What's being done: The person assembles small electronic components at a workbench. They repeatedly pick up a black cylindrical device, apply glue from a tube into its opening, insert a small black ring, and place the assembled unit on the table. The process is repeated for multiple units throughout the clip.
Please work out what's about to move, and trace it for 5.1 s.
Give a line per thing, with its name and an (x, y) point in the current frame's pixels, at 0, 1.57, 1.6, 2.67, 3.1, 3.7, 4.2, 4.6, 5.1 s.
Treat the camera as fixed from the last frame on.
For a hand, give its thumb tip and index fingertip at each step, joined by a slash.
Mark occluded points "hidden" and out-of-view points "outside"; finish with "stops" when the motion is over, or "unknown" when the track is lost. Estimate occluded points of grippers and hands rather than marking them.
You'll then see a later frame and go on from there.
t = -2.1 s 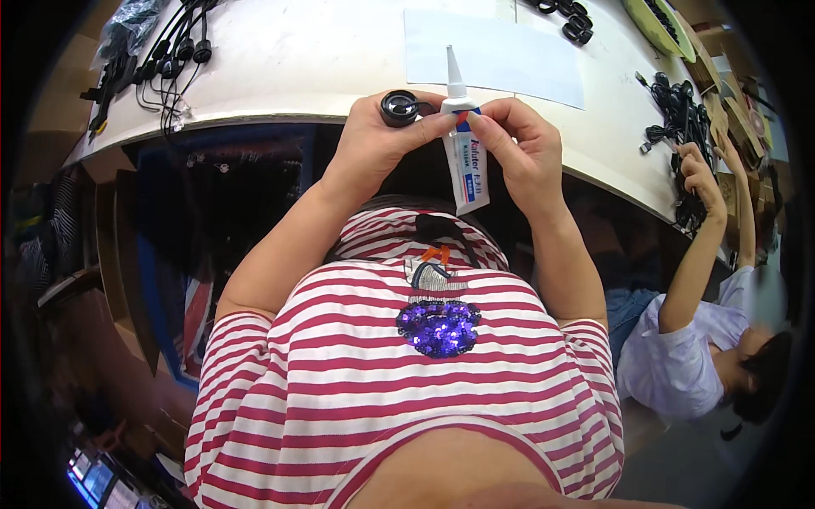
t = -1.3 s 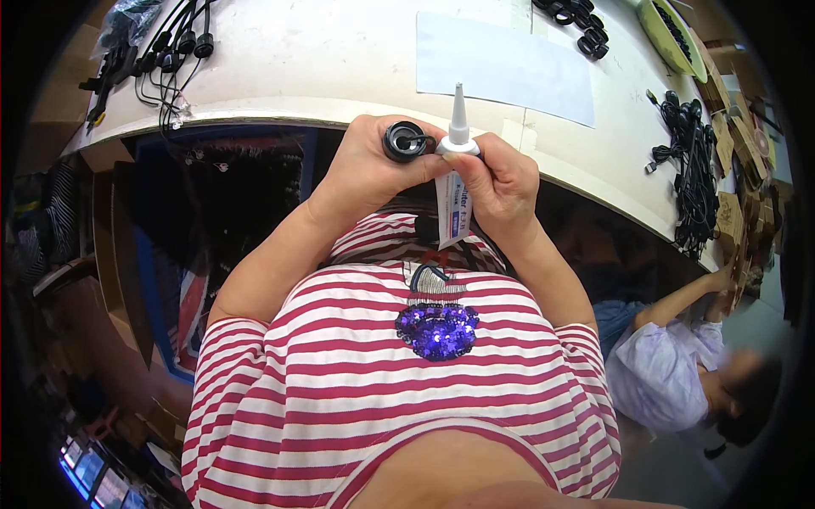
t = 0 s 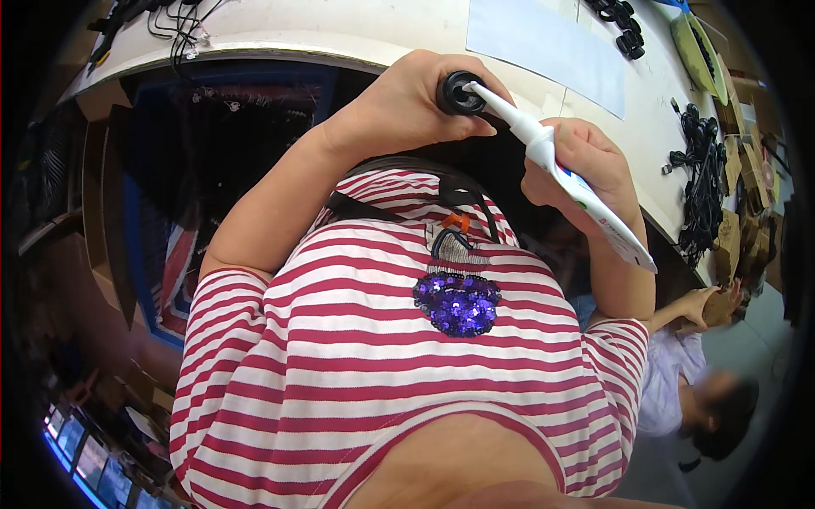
white glue tube with nozzle: (573, 182) (580, 114) (584, 112) stops
black cylindrical lamp with gooseneck cable: (461, 93) (482, 94) (482, 88) (509, 64) (459, 26) (299, 44) (407, 28) (447, 43) (477, 61)
small clear lens: hidden hidden hidden hidden hidden outside (512, 9) (507, 10) (494, 54)
left hand: (480, 131)/(499, 110) (495, 132)/(511, 96) (495, 127)/(511, 89) (529, 110)/(537, 41) (492, 68)/outside (280, 77)/(349, 5) (395, 47)/(438, 27) (444, 61)/(469, 59) (476, 84)/(486, 79)
right hand: (556, 126)/(533, 162) (584, 78)/(583, 84) (587, 74)/(590, 79) (414, 150)/(415, 149) (438, 167)/(432, 151) outside (511, 18)/(519, 8) (511, 13)/(519, 7) (505, 63)/(493, 40)

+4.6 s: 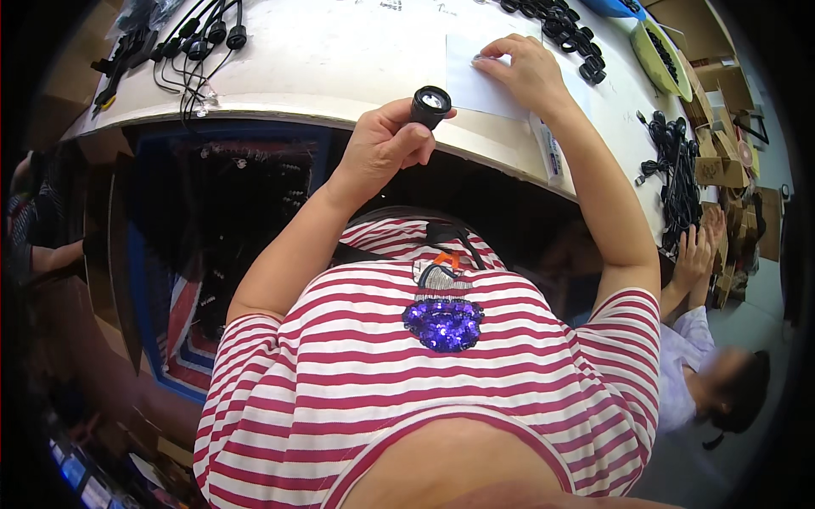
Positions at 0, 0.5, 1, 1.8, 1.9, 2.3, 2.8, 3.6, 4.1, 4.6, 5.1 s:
black cylindrical lamp with gooseneck cable: (430, 106) (456, 118) (457, 118) (461, 121) (465, 125) (485, 146) (486, 157) (500, 167) stops
black ring cap: (592, 74) (592, 74) (588, 74) (572, 89) (573, 90) (518, 143) (504, 152) (518, 164) stops
small clear lens: (478, 60) (470, 114) (460, 112) (465, 117) (468, 121) (495, 142) hidden hidden hidden hidden hidden
left hand: (431, 125)/(450, 116) (458, 139)/(465, 133) (466, 140)/(469, 131) (465, 143)/(470, 133) (466, 146)/(474, 133) (483, 168)/(488, 160) (480, 182)/(484, 171) (488, 189)/(490, 169) stops
right hand: (482, 63)/(488, 55) (480, 121)/(469, 101) (583, 81)/(588, 69) (572, 91)/(576, 80) (573, 96)/(577, 81) (523, 160)/(519, 123) (507, 172)/(503, 133) (506, 191)/(516, 152) (507, 186)/(509, 147) (508, 190)/(512, 143) (510, 179)/(526, 159)

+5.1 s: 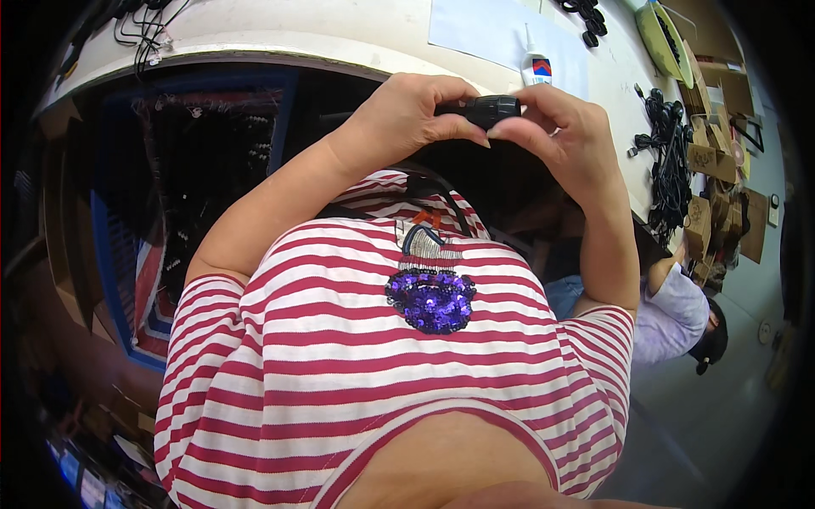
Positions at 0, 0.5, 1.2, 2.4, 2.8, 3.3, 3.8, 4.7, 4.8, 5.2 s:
black cylindrical lamp with gooseneck cable: (485, 111) (486, 107) outside (712, 147) (678, 117) hidden hidden hidden hidden hidden
black ring cap: (507, 109) (506, 104) outside hidden hidden hidden hidden hidden hidden hidden
left hand: (475, 134)/(474, 114) (477, 134)/(471, 108) outside/(493, 0) (459, 65)/(470, 52) (413, 63)/(423, 50) unknown
right hand: (497, 127)/(516, 108) (502, 119)/(508, 105) (461, 155)/(452, 143) (710, 149)/(710, 143) (655, 111)/(660, 99) (293, 36)/(283, 24) (301, 30)/(291, 26) (375, 42)/(398, 20) (404, 57)/(423, 52) (416, 141)/(420, 145)

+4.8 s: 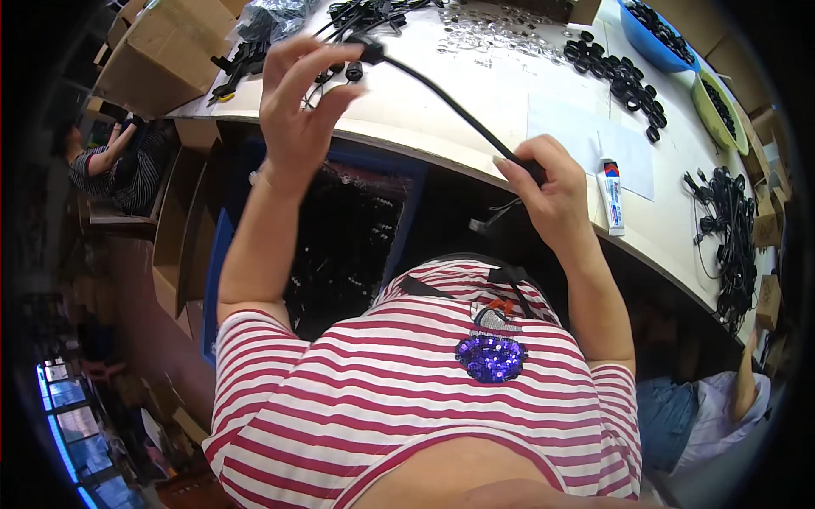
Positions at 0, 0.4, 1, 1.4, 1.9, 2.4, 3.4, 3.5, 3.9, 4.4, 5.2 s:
black cylindrical lamp with gooseneck cable: (364, 50) (459, 130) (419, 140) (441, 184) (509, 249) (524, 247) (510, 262) (507, 263) (510, 248) (522, 250) (514, 254)
left hand: (358, 90)/(353, 70) (385, 94)/(446, 81) (411, 140)/(432, 105) (461, 178)/(463, 139) (514, 244)/(519, 218) (473, 196)/(479, 189) (482, 235)/(483, 232) (483, 232)/(485, 230) (483, 213)/(490, 214) (492, 232)/(492, 229) (489, 215)/(492, 218)
right hand: (502, 167)/(514, 163) (513, 232)/(516, 237) (501, 250)/(499, 244) (511, 255)/(506, 246) (496, 220)/(498, 210) (492, 236)/(494, 237) (502, 240)/(503, 243) (500, 239)/(500, 241) (502, 229)/(504, 215) (506, 234)/(506, 223) (506, 235)/(506, 226)

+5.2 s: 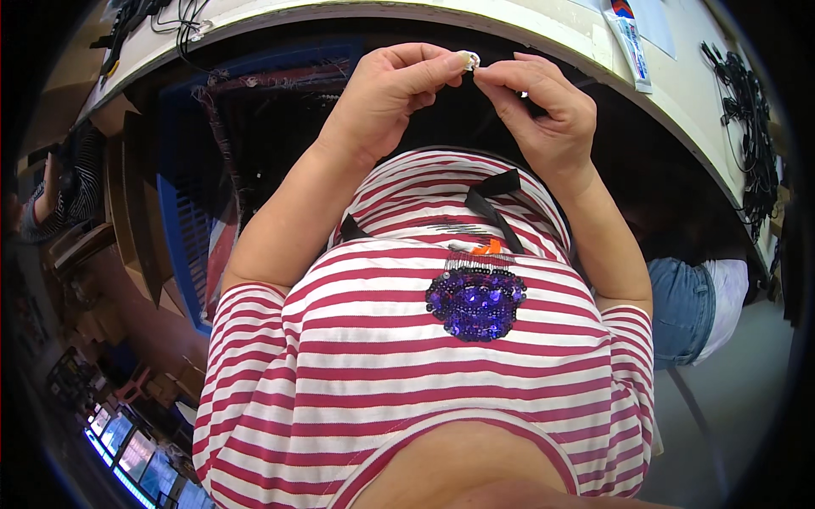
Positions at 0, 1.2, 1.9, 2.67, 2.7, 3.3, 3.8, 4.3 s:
white glue tube with nozzle: (629, 45) (629, 45) (571, 52) (551, 77) (550, 77) (551, 80) (552, 79) (680, 75)
black cylindrical lamp with gooseneck cable: (530, 101) (452, 49) (480, 1) (486, 18) (485, 19) (487, 18) (488, 17) outside
left hand: (456, 61)/(462, 68) (491, 66)/(488, 50) (539, 20)/(530, 7) (550, 46)/(542, 32) (549, 48)/(542, 35) (548, 53)/(541, 40) (546, 49)/(539, 36) (523, 6)/(513, 5)
right hand: (489, 88)/(487, 74) (502, 107)/(495, 97) (582, 6)/(577, 11) (555, 32)/(550, 47) (554, 34)/(550, 50) (548, 35)/(561, 65) (548, 30)/(553, 54) (642, 9)/(665, 60)

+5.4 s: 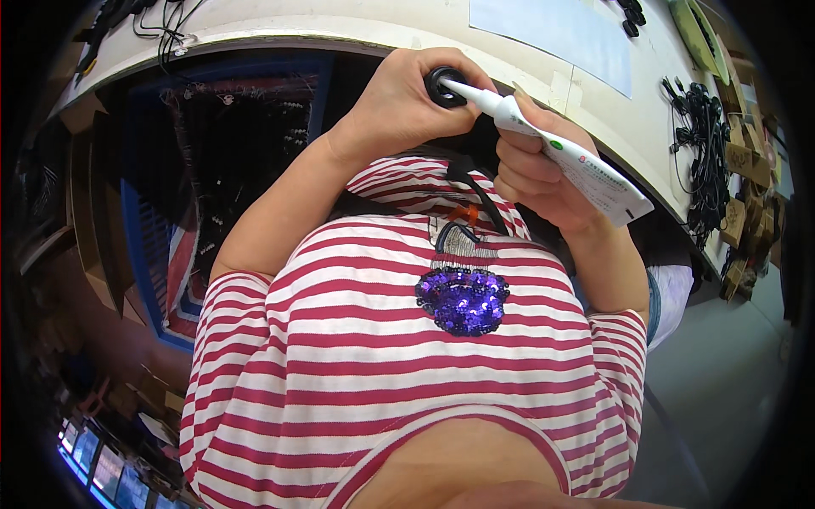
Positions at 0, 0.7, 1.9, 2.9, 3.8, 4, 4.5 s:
white glue tube with nozzle: (560, 153) (606, 143) (598, 88) stops
black cylindrical lamp with gooseneck cable: (446, 87) (456, 67) (527, 38) (402, 13) (423, 5) (458, 19) (494, 50)
small clear lens: hidden hidden hidden outside outside (477, 7) (498, 45)
left hand: (468, 112)/(480, 97) (489, 108)/(488, 71) (545, 75)/(541, 10) (410, 45)/outside (434, 23)/(453, 20) (463, 45)/(474, 36) (490, 77)/(508, 58)
right hand: (529, 91)/(536, 146) (583, 80)/(567, 105) (432, 132)/(435, 135) outside outside (502, 14)/outside (572, 38)/(558, 11)

